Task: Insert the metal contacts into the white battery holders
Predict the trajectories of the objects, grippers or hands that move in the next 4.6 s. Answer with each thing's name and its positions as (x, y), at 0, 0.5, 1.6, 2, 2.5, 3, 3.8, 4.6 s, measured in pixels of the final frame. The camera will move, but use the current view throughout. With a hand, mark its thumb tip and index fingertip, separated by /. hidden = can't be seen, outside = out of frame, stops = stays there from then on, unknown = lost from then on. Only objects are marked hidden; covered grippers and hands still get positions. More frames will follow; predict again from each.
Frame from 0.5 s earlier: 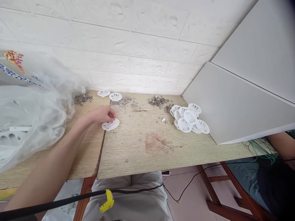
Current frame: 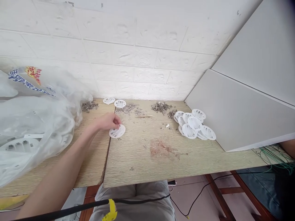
white round battery holder: (118, 131) (123, 121) (125, 122) (126, 123) (122, 120) (118, 121) (121, 125) (114, 130)
left hand: (118, 127)/(120, 128) (124, 117)/(122, 116) (124, 119)/(125, 117) (126, 120)/(127, 120) (129, 120)/(129, 116) (126, 118)/(126, 116) (126, 125)/(128, 122) (116, 128)/(117, 126)

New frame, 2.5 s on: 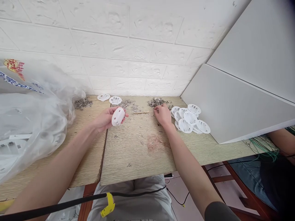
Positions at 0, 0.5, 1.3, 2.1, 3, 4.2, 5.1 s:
white round battery holder: (118, 117) (114, 117) (117, 122) (110, 127) (116, 127) (124, 120) (129, 124)
small metal contact: hidden hidden hidden hidden hidden (144, 109) (130, 117)
left hand: (125, 117)/(125, 113) (122, 115)/(122, 112) (122, 122)/(124, 119) (112, 125)/(113, 123) (112, 126)/(114, 125) (124, 115)/(124, 115) (132, 117)/(130, 117)
right hand: (156, 110)/(154, 110) (157, 110)/(155, 111) (157, 110)/(154, 111) (156, 111)/(153, 107) (152, 111)/(151, 108) (146, 108)/(144, 109) (132, 118)/(130, 118)

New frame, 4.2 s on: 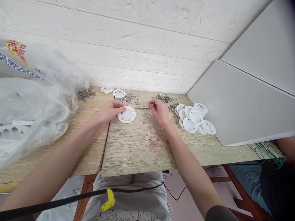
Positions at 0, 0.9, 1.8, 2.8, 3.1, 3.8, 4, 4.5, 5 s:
white round battery holder: (127, 114) (132, 118) (134, 115) (129, 112) stops
small metal contact: (149, 104) (133, 111) (138, 108) (134, 110) stops
left hand: (128, 109)/(127, 109) (135, 111)/(134, 112) (138, 117)/(138, 113) (132, 109)/(133, 111) (132, 110)/(134, 112) (133, 111)/(133, 112) (133, 111)/(134, 112) (133, 111)/(135, 111) (131, 111)/(136, 110)
right hand: (151, 104)/(148, 105) (135, 113)/(134, 112) (138, 108)/(139, 108) (134, 111)/(135, 111) (134, 112)/(136, 111) (134, 113)/(135, 114) stops

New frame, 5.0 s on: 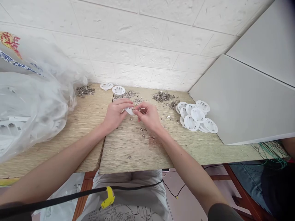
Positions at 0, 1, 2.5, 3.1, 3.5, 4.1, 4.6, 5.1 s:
white round battery holder: (129, 110) (130, 110) (130, 111) (130, 114) (130, 111) (134, 112) (135, 114) (134, 116)
left hand: (130, 108)/(135, 107) (131, 107)/(135, 108) (132, 108)/(136, 109) (130, 110)/(136, 113) (128, 109)/(133, 109) (136, 114)/(139, 106) (136, 107)/(138, 108) (138, 107)/(138, 108)
right hand: (133, 110)/(135, 112) (135, 110)/(136, 111) (133, 111)/(137, 113) (135, 115)/(135, 116) (140, 110)/(139, 111) (139, 107)/(138, 106) (137, 108)/(136, 110) (135, 109)/(137, 110)

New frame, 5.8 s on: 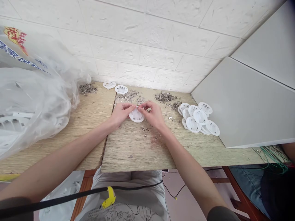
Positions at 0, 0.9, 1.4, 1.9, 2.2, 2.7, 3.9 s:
left hand: (139, 106)/(139, 109) (140, 107)/(138, 112) (139, 107)/(137, 113) (140, 108)/(141, 109) (139, 108)/(139, 110) (136, 106)/(133, 113) (138, 109)/(135, 115)

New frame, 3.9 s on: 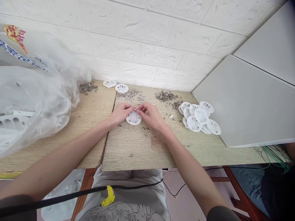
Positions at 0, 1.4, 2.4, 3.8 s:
left hand: (138, 108)/(135, 114) (139, 108)/(139, 110) (141, 109)/(141, 107) (136, 110)/(137, 108)
right hand: (137, 110)/(137, 112) (138, 109)/(138, 110) (137, 109)/(140, 108) (137, 107)/(140, 106)

